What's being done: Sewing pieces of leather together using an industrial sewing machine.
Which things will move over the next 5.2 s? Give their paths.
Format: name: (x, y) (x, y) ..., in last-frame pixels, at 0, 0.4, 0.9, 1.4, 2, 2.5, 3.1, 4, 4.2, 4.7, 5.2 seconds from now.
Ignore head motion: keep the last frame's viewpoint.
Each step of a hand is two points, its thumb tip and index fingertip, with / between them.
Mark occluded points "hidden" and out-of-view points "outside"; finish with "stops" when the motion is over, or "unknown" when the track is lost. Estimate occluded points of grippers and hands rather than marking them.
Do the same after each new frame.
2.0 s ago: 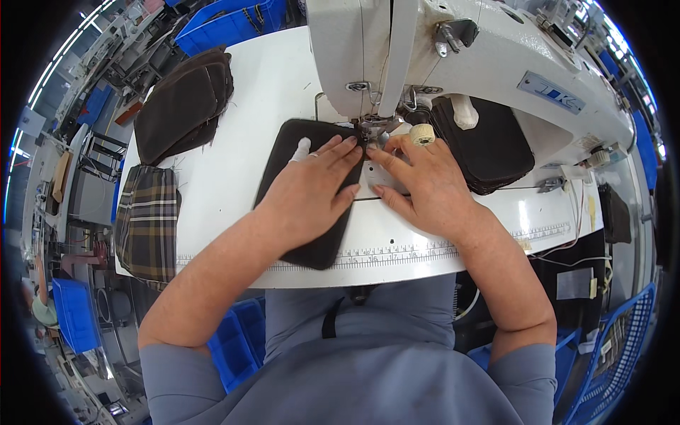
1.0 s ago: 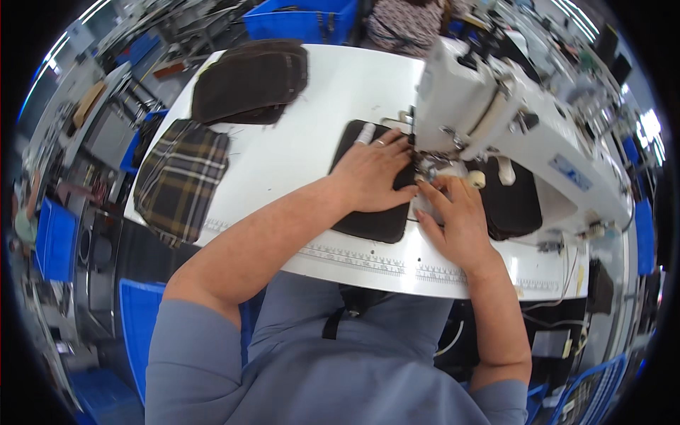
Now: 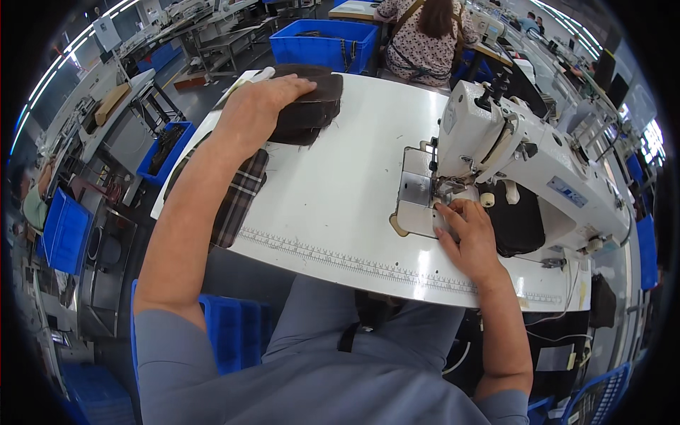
dark brown leather panel: (514, 218) (514, 218) (514, 218) (517, 215) (461, 291) (404, 282) (396, 262) (415, 255) (429, 262) (384, 267) (402, 265)
plaid fabric panel: (225, 191) (225, 191) (225, 191) (225, 191) (225, 191) (225, 191) (225, 191) (249, 182) (340, 226) (376, 189) (412, 210)
left hand: (287, 102)/(307, 81) (381, 225)/(395, 209) (489, 237)/(493, 235) (487, 236)/(492, 230) (399, 324)/(402, 325) (394, 250)/(379, 216) (374, 192)/(389, 218) (270, 219)/(268, 213) (367, 307)/(376, 256) (374, 194)/(375, 169) (401, 209)/(397, 211)
right hand: (441, 231)/(441, 205) (437, 234)/(438, 215) (483, 283)/(487, 270) (488, 282)/(491, 275) (496, 253)/(482, 254) (439, 229)/(434, 240) (460, 225)/(451, 237) (457, 237)/(451, 231) (473, 241)/(466, 244) (425, 235)/(420, 236) (428, 240)/(433, 239)

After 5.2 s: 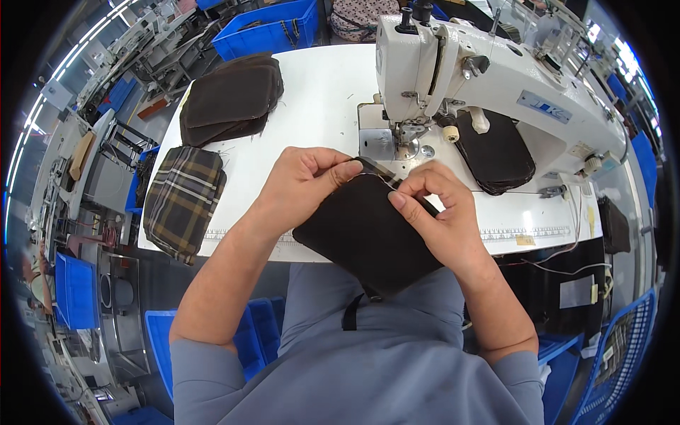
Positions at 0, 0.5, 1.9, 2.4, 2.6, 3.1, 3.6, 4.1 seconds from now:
dark brown leather panel: (372, 228) (383, 234) (360, 239) (363, 208) (364, 208) (367, 202) (360, 194) (364, 182)
left hand: (356, 169)/(357, 173) (373, 185)/(376, 185) (370, 170)/(369, 171) (383, 149)/(383, 145) (387, 146)/(384, 144) (383, 141)/(380, 136) (381, 134)/(382, 125) (378, 245)/(391, 227)
right hand: (394, 195)/(401, 193) (399, 205)/(413, 211) (391, 215)/(384, 191) (406, 179)/(394, 169) (411, 182)/(398, 169) (413, 173)/(400, 161) (411, 174)/(399, 160) (420, 196)/(419, 187)

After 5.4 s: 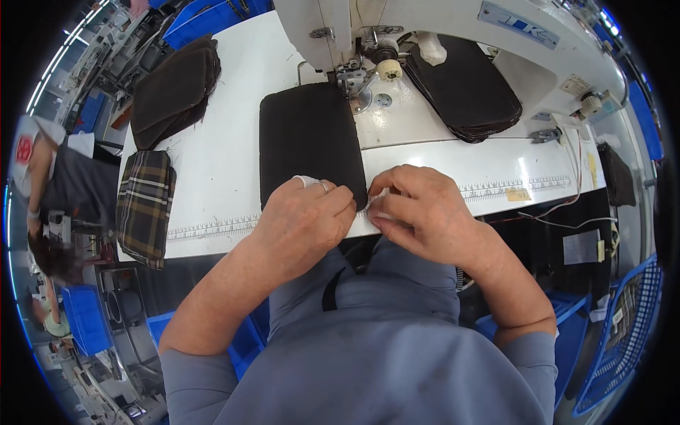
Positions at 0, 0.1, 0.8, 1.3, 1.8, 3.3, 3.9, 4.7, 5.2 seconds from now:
dark brown leather panel: (311, 149) (310, 149) (309, 148) (311, 147) (308, 132) (278, 129) (288, 139) stops
left hand: (337, 215)/(344, 208) (343, 213)/(342, 208) (334, 212)/(341, 202) (330, 223)/(357, 205) (308, 197)/(351, 184) (334, 164)/(337, 110) (338, 177)/(343, 168) (339, 178)/(344, 167) (325, 177)/(340, 164)
right hand: (377, 223)/(378, 211) (374, 216)/(374, 202) (374, 206)/(370, 197) (380, 216)/(374, 204) (379, 193)/(373, 181) (368, 133)/(357, 116) (370, 203)/(363, 177) (370, 176)/(371, 161) (359, 169)/(370, 165)

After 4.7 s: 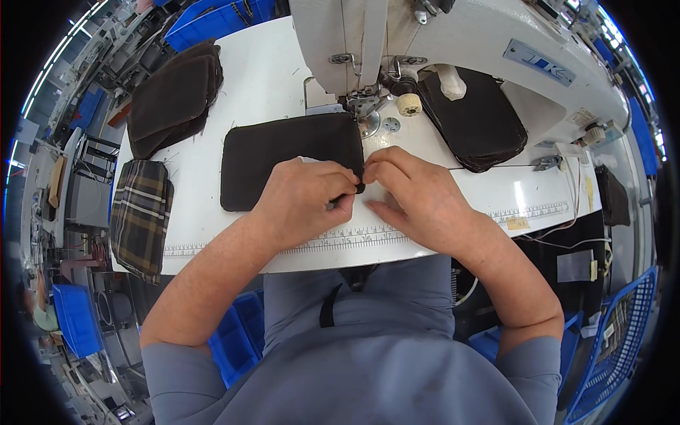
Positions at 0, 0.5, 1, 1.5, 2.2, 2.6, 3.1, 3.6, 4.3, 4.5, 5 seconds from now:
dark brown leather panel: (292, 159) (293, 161) (293, 148) (289, 120) (306, 176) (320, 185) (319, 182) stops
left hand: (344, 202)/(350, 191) (330, 200)/(345, 188) (313, 182)/(349, 177) (309, 141)/(348, 133) (338, 148)/(346, 132) (339, 144)/(343, 124) (360, 243)/(358, 174) (333, 237)/(354, 187) (352, 256)/(361, 245) (352, 255)/(358, 246) (357, 259)/(358, 251)
right hand: (376, 202)/(378, 188) (365, 194)/(376, 191) (375, 187)/(374, 179) (377, 159)/(367, 139) (376, 157)/(372, 135) (377, 176)/(377, 166) (374, 223)/(374, 190) (370, 240)/(377, 208) (382, 277)/(374, 252) (382, 275)/(372, 250) (387, 272)/(383, 254)

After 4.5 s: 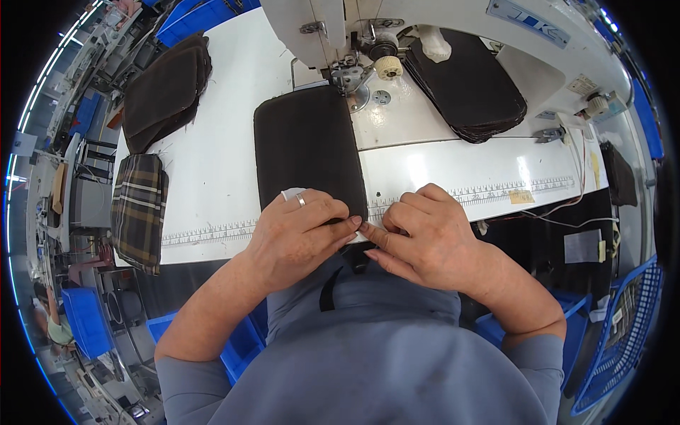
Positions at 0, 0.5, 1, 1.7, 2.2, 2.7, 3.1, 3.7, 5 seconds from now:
dark brown leather panel: (309, 156) (309, 158) (303, 156) (302, 150) (298, 115) (294, 84) (272, 92) (274, 126) (277, 126)
left hand: (347, 234)/(352, 225) (351, 238)/(351, 229) (338, 228)/(336, 230) (316, 230)/(353, 210) (316, 174)/(344, 165) (306, 129)/(339, 120) (322, 123)/(336, 100) (339, 161)/(337, 108) (328, 164)/(346, 148)
right hand: (379, 254)/(366, 228) (384, 251)/(378, 232) (375, 224)/(370, 210) (375, 224)/(375, 213) (373, 174)/(368, 160) (366, 133)/(359, 119) (363, 128)/(358, 109) (364, 133)/(359, 119) (369, 177)/(364, 163)

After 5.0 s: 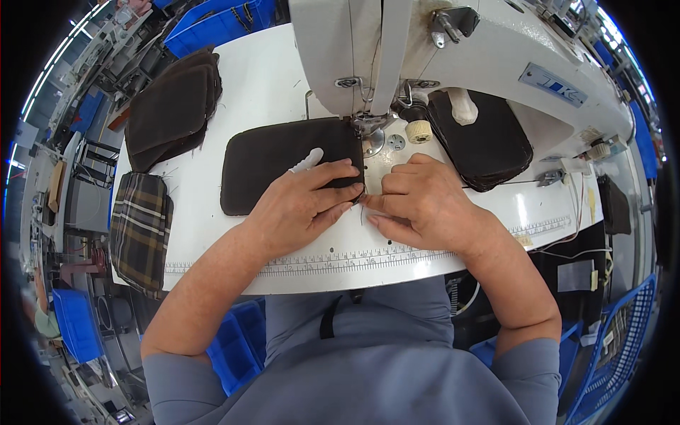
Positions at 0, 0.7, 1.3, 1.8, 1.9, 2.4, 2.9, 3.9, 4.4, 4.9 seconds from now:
dark brown leather panel: (293, 166) (294, 149) (285, 150) (324, 192) (322, 190) (322, 179) (256, 264) (171, 101) stops
left hand: (339, 204)/(358, 189) (341, 186)/(353, 173) (342, 156)/(350, 141) (358, 166)/(352, 141) (353, 162)/(345, 139) (360, 164)/(334, 110) (276, 283)/(310, 252) (390, 213)/(398, 191) (440, 169)/(448, 158) (442, 173)/(447, 169)
right hand: (379, 220)/(376, 206) (380, 184)/(376, 173) (374, 179)/(373, 149) (379, 179)/(375, 150) (377, 179)/(374, 150) (387, 175)/(379, 146) (387, 171)/(378, 144) (405, 237)/(397, 222) (486, 204)/(489, 182) (488, 203)/(493, 182)

